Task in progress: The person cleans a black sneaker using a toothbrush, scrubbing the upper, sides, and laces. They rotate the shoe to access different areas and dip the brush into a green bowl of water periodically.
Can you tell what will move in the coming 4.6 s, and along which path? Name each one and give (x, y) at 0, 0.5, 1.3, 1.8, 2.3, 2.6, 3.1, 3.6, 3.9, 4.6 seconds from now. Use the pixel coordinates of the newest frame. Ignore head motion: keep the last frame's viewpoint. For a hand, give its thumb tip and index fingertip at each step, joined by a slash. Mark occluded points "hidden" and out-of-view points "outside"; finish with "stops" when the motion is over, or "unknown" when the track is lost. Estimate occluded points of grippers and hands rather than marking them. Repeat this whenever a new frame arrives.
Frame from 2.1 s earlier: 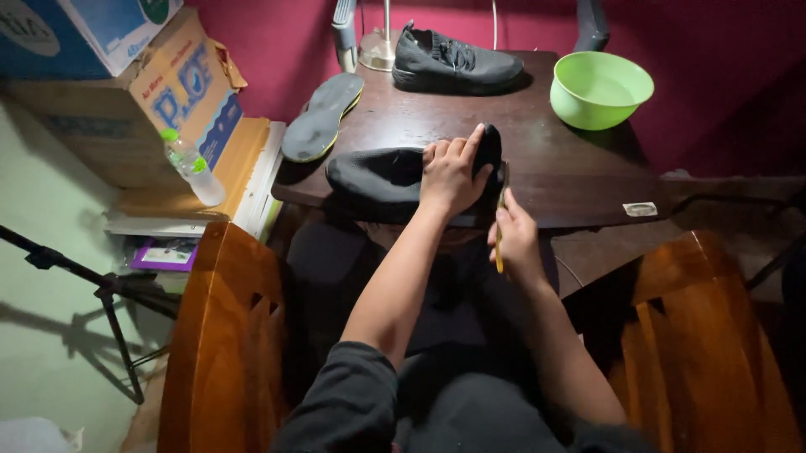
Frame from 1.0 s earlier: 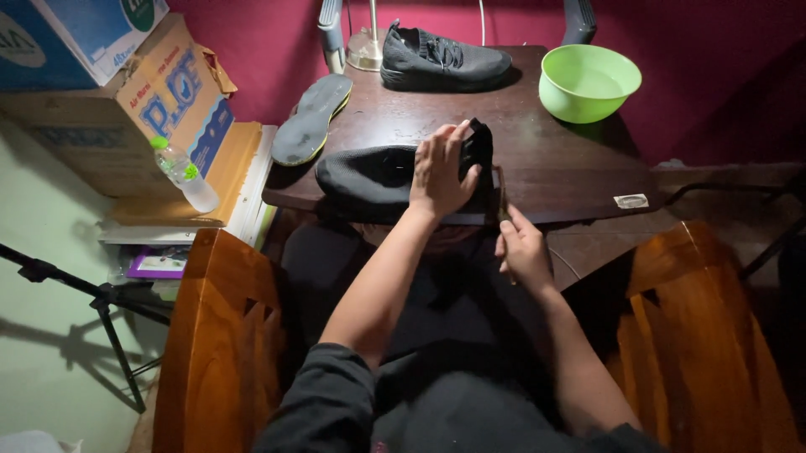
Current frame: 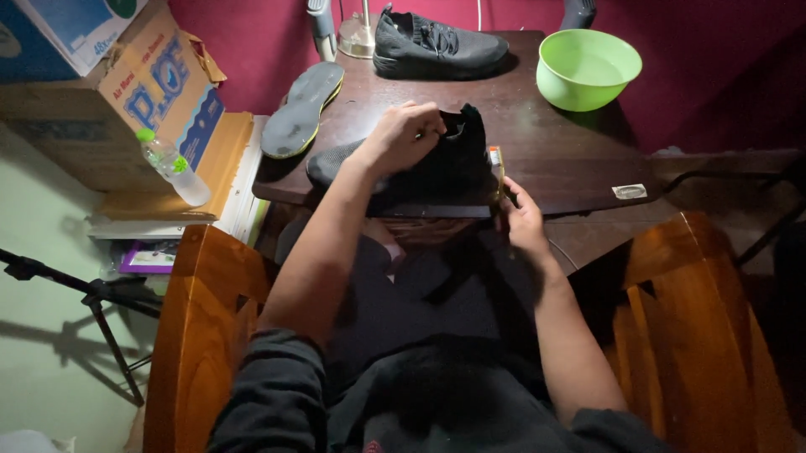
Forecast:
yellow toothbrush: (502, 199) (508, 204) (574, 185) (522, 95) (476, 101) (505, 100) (457, 109) (490, 117) (503, 76) (544, 62)
left hand: (435, 137)/(433, 132) (425, 97)/(412, 90) (438, 124)/(447, 131) (432, 140)/(441, 145) (417, 141)/(397, 113) (423, 172)/(398, 117) (418, 174)/(381, 137) (412, 190)/(384, 154) (404, 191)/(392, 160) (407, 172)/(392, 142)
right hand: (503, 197)/(505, 176) (504, 194)/(505, 178) (565, 189)/(557, 179) (519, 98)/(509, 98) (477, 92)/(477, 92) (524, 93)/(527, 93) (447, 113)/(448, 110) (482, 103)/(494, 106) (534, 58)/(536, 65) (539, 52)/(551, 58)

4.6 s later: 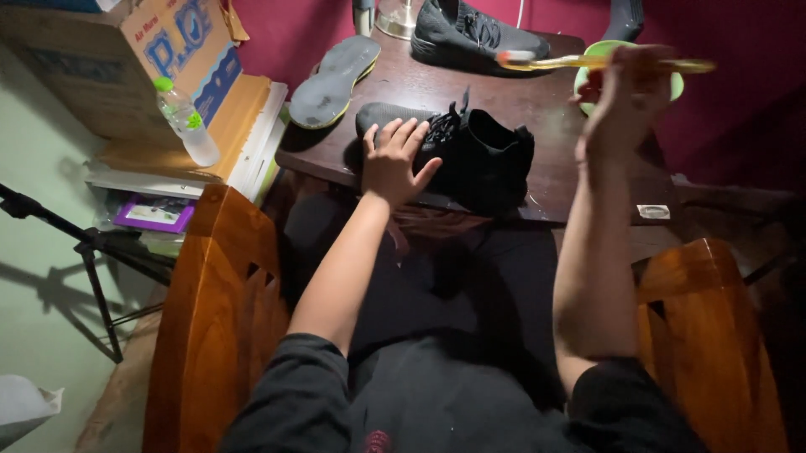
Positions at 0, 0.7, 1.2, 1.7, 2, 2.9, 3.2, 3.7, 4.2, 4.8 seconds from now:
yellow toothbrush: (604, 63) (500, 89) (511, 99) (504, 112) (508, 112) (542, 101) (551, 104) (510, 126) (556, 86) (512, 106)
right hand: (602, 51)/(612, 60) (497, 81)/(494, 83) (514, 81)/(505, 90) (512, 109)/(507, 109) (513, 97)/(507, 100) (538, 92)/(531, 107) (543, 105)/(538, 106) (514, 121)/(508, 127) (558, 63)/(550, 77) (516, 94)/(516, 75)

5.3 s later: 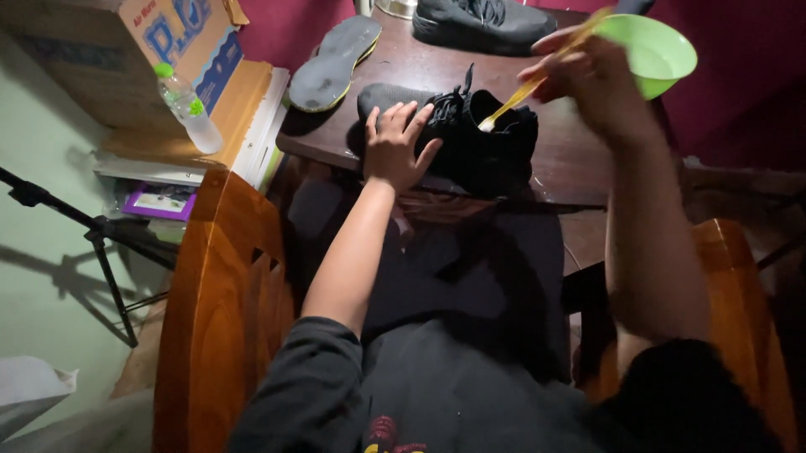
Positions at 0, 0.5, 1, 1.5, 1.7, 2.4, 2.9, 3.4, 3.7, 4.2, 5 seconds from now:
yellow toothbrush: (544, 73) (579, 71) (512, 107) (510, 69) (527, 66) (535, 54) (545, 61) (566, 65) (501, 89) (519, 84) (540, 91)
right hand: (543, 69)/(533, 59) (579, 63)/(563, 50) (518, 90)/(511, 84) (503, 58)/(508, 54) (524, 44)/(524, 52) (525, 41)/(542, 40) (542, 44)/(562, 43) (566, 37)/(588, 36) (474, 102)/(483, 91) (516, 86)/(516, 80) (554, 77)/(553, 75)

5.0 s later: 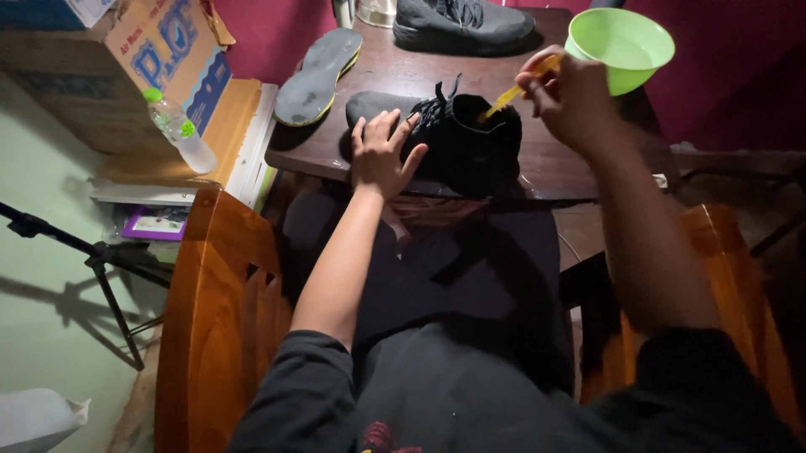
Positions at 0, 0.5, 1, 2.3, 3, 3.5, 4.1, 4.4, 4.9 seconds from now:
yellow toothbrush: (515, 92) (544, 65) (551, 56) (519, 75) (507, 87) (498, 77) (512, 79) (513, 83) (507, 88)
right hand: (527, 77)/(526, 75) (547, 50)/(546, 48) (558, 40)/(556, 44) (529, 49)/(529, 59) (516, 71)/(515, 73) (492, 57)/(505, 68) (504, 56)/(510, 58) (494, 54)/(502, 55) (493, 63)/(491, 66)

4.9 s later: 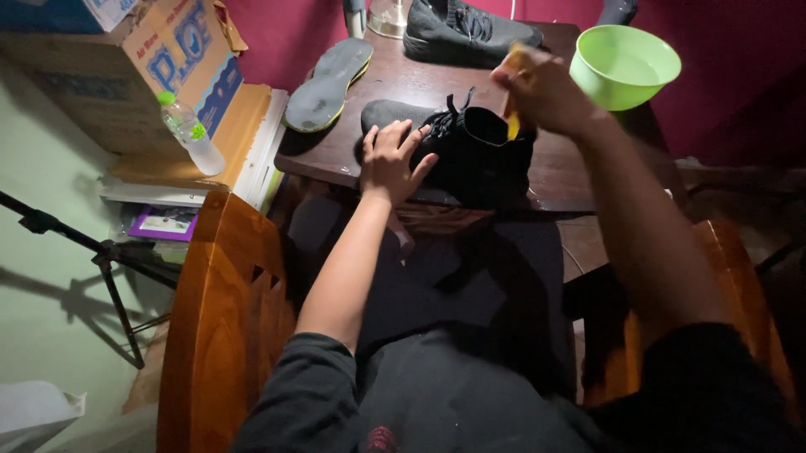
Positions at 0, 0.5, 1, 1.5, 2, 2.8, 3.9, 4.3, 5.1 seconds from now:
black knit sneaker: (448, 152) (449, 153) (450, 153) (448, 153) (449, 136) (437, 111) (439, 86) (439, 76) (446, 78)
yellow toothbrush: (516, 101) (515, 114) (568, 133) (544, 143) (513, 88) (508, 91) (555, 59) (582, 66) (580, 68)
left hand: (434, 155)/(426, 129) (435, 155)/(426, 129) (434, 158)/(426, 128) (435, 159)/(425, 127) (453, 158)/(422, 125) (444, 132)/(427, 108) (457, 106)/(432, 84) (461, 95)/(434, 77) (462, 100)/(443, 67)
right hand: (503, 75)/(501, 78) (516, 81)/(519, 94) (624, 122)/(601, 133) (582, 137)/(575, 144) (511, 81)/(513, 65) (500, 90)/(506, 97) (556, 63)/(547, 72) (581, 75)/(577, 69) (611, 79)/(608, 67)

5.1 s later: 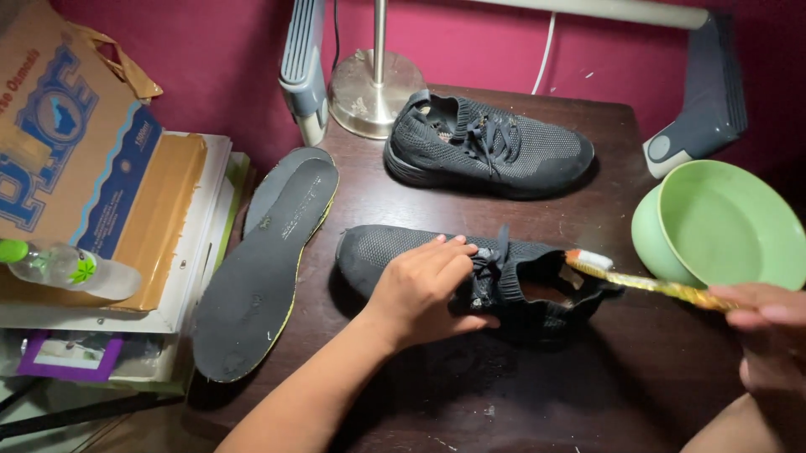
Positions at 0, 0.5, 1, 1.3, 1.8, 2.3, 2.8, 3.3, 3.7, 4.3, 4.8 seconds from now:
black knit sneaker: (474, 283) (470, 280) (473, 277) (474, 275) (479, 276) (486, 278) (499, 276) (499, 266) (502, 266) stops
yellow toothbrush: (680, 292) (648, 314) (596, 309) (597, 315) (600, 327) (648, 311) (652, 288) (671, 260) (663, 254) (648, 267) (612, 284)
left hand: (497, 323)/(468, 269) (495, 325)/(489, 252) (492, 330)/(499, 254) (496, 337)/(507, 260) (499, 336)/(511, 265) (487, 329)/(503, 258) (449, 322)/(456, 212) (468, 313)/(456, 211) (478, 312)/(459, 215) (483, 315)/(463, 220) (486, 312)/(464, 218)
right hand: (744, 355)/(731, 313) (751, 383)/(659, 337) (601, 335)/(576, 317) (581, 360)/(553, 339) (605, 367)/(577, 342) (677, 348)/(667, 340) (652, 293)/(634, 304) (731, 267)/(719, 268) (700, 230)/(698, 248) (652, 260)/(649, 267) (648, 287)/(622, 268)

